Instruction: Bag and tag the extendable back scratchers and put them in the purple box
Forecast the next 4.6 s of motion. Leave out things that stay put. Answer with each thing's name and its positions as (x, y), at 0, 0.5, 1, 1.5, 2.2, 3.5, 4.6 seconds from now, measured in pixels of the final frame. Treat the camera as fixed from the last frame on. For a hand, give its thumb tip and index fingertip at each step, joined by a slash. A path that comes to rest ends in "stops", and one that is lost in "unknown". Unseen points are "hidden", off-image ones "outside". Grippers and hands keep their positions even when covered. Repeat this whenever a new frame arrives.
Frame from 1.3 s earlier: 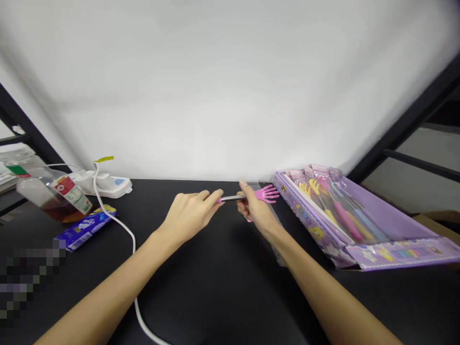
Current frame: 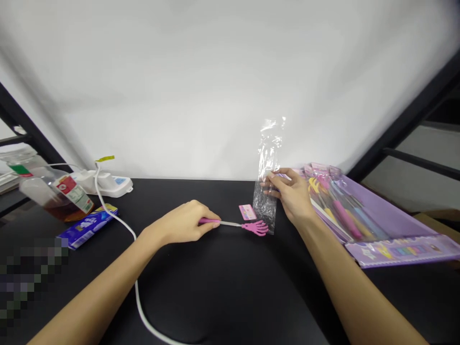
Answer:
pink extendable back scratcher: hidden (217, 209) (213, 197) (218, 199) (225, 193) (251, 186) (249, 194)
clear plastic bag: (268, 175) (267, 171) (288, 155) (278, 161) (284, 164) (258, 182) (248, 197)
right hand: (266, 173)/(273, 173) (267, 170)/(273, 174) (270, 170)/(276, 172) (260, 176)/(257, 180) (250, 178)/(248, 185) (244, 182)/(240, 185) (248, 187)/(244, 181)

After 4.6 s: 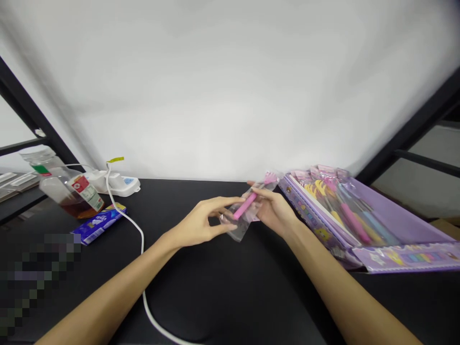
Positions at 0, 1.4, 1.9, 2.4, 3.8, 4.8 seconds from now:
pink extendable back scratcher: (254, 196) (247, 196) (237, 235) (227, 269) (231, 277) (234, 277)
clear plastic bag: (252, 198) (249, 196) (240, 241) (229, 270) (233, 275) (236, 276)
small pink tag: (252, 217) (252, 217) (251, 215) (250, 213) (228, 211) (227, 209)
left hand: (235, 225)/(245, 201) (248, 242)/(241, 242) (219, 193)/(209, 181) (225, 215)/(222, 199) (225, 200)/(223, 204) (225, 200)/(229, 195)
right hand: (252, 188)/(249, 183) (250, 182)/(246, 182) (227, 211)/(225, 214) (248, 215)/(246, 206) (233, 213)/(224, 208) (234, 205)/(227, 205)

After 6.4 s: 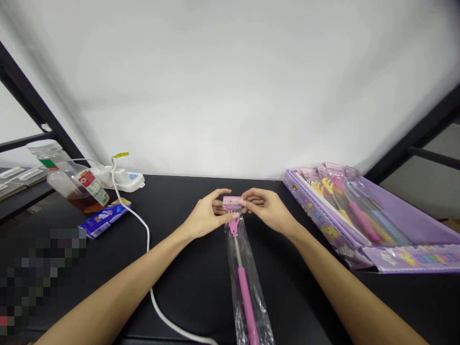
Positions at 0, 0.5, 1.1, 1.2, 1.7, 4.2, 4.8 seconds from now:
pink extendable back scratcher: (241, 270) (259, 223) (372, 194) (358, 208) (372, 214) (372, 214) hidden
clear plastic bag: (244, 270) (263, 225) (376, 194) (362, 205) (375, 213) (375, 213) hidden
small pink tag: (233, 203) (217, 173) (343, 136) (334, 161) (333, 167) stops
left hand: (239, 214)/(233, 194) (235, 184)/(221, 176) (337, 202)/(334, 194) (342, 208)/(334, 201) (308, 210)/(314, 199) unknown
right hand: (240, 202)/(241, 203) (243, 209)/(249, 199) (356, 182)/(352, 175) (344, 198)/(340, 193) (318, 181)/(309, 180) (240, 213)/(230, 212) (298, 193)/(288, 183)

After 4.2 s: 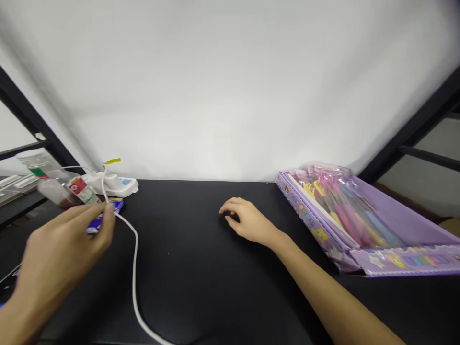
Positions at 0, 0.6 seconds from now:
right hand: (230, 217)/(220, 216) (286, 196)/(277, 186)

